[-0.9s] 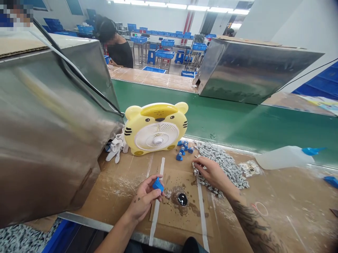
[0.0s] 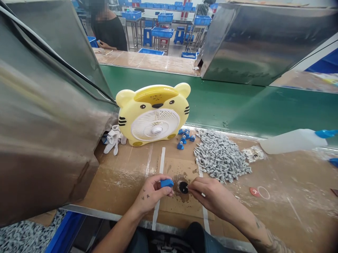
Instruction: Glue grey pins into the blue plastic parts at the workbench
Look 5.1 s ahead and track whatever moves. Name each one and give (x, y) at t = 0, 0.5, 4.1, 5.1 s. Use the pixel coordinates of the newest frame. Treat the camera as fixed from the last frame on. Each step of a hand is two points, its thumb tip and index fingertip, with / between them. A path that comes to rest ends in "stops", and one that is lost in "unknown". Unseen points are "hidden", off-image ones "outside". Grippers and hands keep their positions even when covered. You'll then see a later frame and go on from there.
blue plastic part: (167, 183) (177, 188) hidden hidden
bunch of blue plastic parts: hidden hidden (116, 208) (137, 166)
left hand: (173, 188)/(173, 181) (180, 191)/(182, 193) (117, 186)/(129, 178) (152, 174)/(155, 166)
right hand: (190, 188)/(190, 194) (200, 189)/(200, 195) (195, 153)/(195, 157) (197, 189)/(194, 190)

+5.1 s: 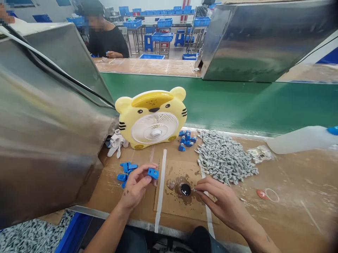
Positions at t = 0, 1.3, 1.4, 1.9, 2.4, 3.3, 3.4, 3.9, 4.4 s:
blue plastic part: (153, 174) (179, 192) (179, 190) (188, 142) hidden hidden hidden hidden hidden
blue plastic part: hidden hidden hidden hidden hidden (167, 187) (167, 187) (175, 191) (178, 190)
grey pin: (193, 190) (184, 191) (184, 189) hidden hidden hidden hidden hidden hidden
left hand: (152, 176)/(156, 168) (184, 194)/(184, 204) (186, 192)/(185, 203) (139, 173)/(140, 166) (140, 169)/(143, 165) (169, 189)/(168, 185) (169, 189)/(169, 186) (175, 191)/(179, 189) (182, 197)/(182, 187)
right hand: (198, 191)/(195, 192) (187, 191)/(183, 193) (187, 190)/(184, 191) (191, 148)/(189, 151) (200, 150)/(199, 152) (195, 189)/(198, 200) (195, 189)/(197, 200) (196, 194)/(193, 196) (191, 192)/(190, 196)

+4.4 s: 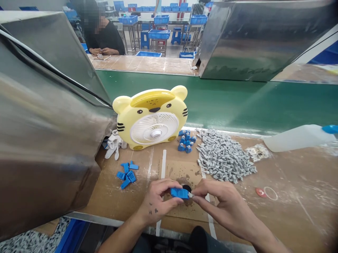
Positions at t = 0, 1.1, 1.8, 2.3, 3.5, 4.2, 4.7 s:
blue plastic part: (180, 193) (169, 185) (178, 176) (183, 154) stops
blue plastic part: hidden hidden hidden hidden (169, 188) (174, 194) (179, 196)
grey pin: (191, 195) (176, 193) (184, 176) hidden hidden hidden hidden
grey pin: hidden hidden hidden hidden (192, 191) (192, 193) (185, 195)
left hand: (184, 200)/(183, 190) (172, 167)/(177, 162) (175, 161)/(179, 156) (134, 173)/(137, 168) (170, 191)/(173, 184) (177, 198)/(180, 194) (182, 196)/(184, 196)
right hand: (193, 195)/(192, 199) (174, 199)/(171, 174) (183, 179)/(180, 177) (190, 153)/(190, 155) (197, 192)/(193, 194) (199, 195)/(192, 195) (189, 197)/(182, 199)

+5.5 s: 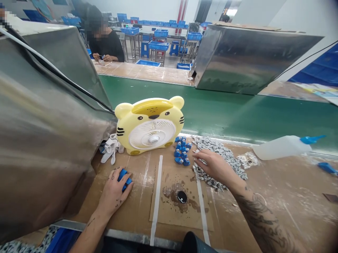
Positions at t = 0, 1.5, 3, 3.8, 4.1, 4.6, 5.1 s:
blue plastic part: hidden (166, 196) (198, 163) (190, 154) stops
blue plastic part: hidden (127, 172) hidden (146, 174) (162, 185) (169, 191) (164, 193)
grey pin: hidden hidden hidden hidden hidden (192, 198) (184, 197)
left hand: (130, 181)/(131, 174) (166, 196)/(172, 192) (137, 172)/(138, 165) (147, 175)/(149, 175) (166, 188)/(167, 184) (172, 202)/(174, 196) (167, 195)/(166, 190)
right hand: (193, 161)/(190, 160) (190, 197)/(184, 200) (203, 162)/(198, 164) (197, 162)/(196, 165) (198, 162)/(197, 166) (196, 198)/(193, 199) (189, 197)/(185, 201)

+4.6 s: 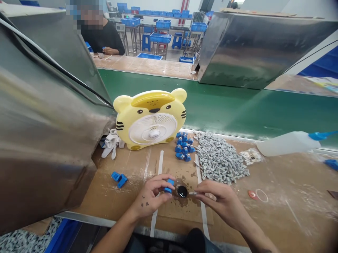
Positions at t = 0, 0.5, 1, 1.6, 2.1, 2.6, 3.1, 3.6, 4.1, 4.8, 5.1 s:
blue plastic part: (169, 186) (164, 187) (176, 191) (177, 192) (169, 185) (174, 187) (196, 155) (193, 153) stops
blue plastic part: (122, 181) (122, 181) (122, 181) (122, 181) (122, 181) (122, 181) (122, 180) (128, 178) (131, 177) (164, 194) (168, 192)
grey pin: (192, 193) (185, 192) (192, 191) (186, 193) hidden hidden hidden hidden hidden hidden hidden
grey pin: hidden hidden hidden hidden hidden hidden hidden hidden (202, 182) (186, 192) (187, 193)
left hand: (172, 196)/(174, 190) (167, 190)/(167, 184) (180, 196)/(178, 190) (183, 198)/(181, 190) (175, 180)/(179, 171) (178, 180)/(184, 171) (126, 177)/(125, 169) (129, 178)/(132, 175) (129, 181)/(131, 177) (171, 201)/(171, 193) (171, 197)/(173, 198)
right hand: (196, 192)/(194, 193) (190, 192)/(185, 195) (196, 191)/(193, 193) (189, 197)/(186, 197) (181, 195)/(176, 194) (183, 197)/(176, 195) (201, 154)/(200, 159) (198, 164)/(198, 167) (201, 183)/(197, 178) (191, 194)/(186, 196) (193, 196)/(189, 197)

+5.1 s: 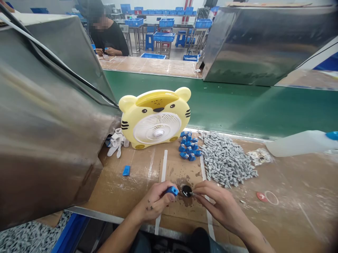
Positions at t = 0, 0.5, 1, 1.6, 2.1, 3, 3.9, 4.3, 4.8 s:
blue plastic part: (172, 191) (179, 201) (183, 199) (196, 135) stops
blue plastic part: (126, 171) (126, 171) (126, 171) (129, 171) (144, 170) (162, 191) (174, 200) (178, 202) (229, 153)
grey pin: (192, 193) (188, 199) (190, 197) hidden hidden hidden hidden hidden hidden
grey pin: hidden hidden hidden hidden hidden (192, 192) (188, 199) (189, 202) hidden
left hand: (175, 196)/(177, 197) (184, 204)/(180, 207) (191, 200)/(182, 208) (126, 173)/(131, 167) (144, 173)/(141, 166) (168, 192)/(171, 184) (182, 201)/(183, 201) (189, 203)/(189, 206) (185, 166)/(180, 145)
right hand: (199, 196)/(194, 196) (193, 199)/(190, 201) (191, 198)/(190, 200) (199, 130)/(197, 131) (199, 137)/(201, 135) (196, 195)/(194, 196) (191, 200)/(191, 201) (191, 205)/(192, 208) (216, 150)/(217, 153)

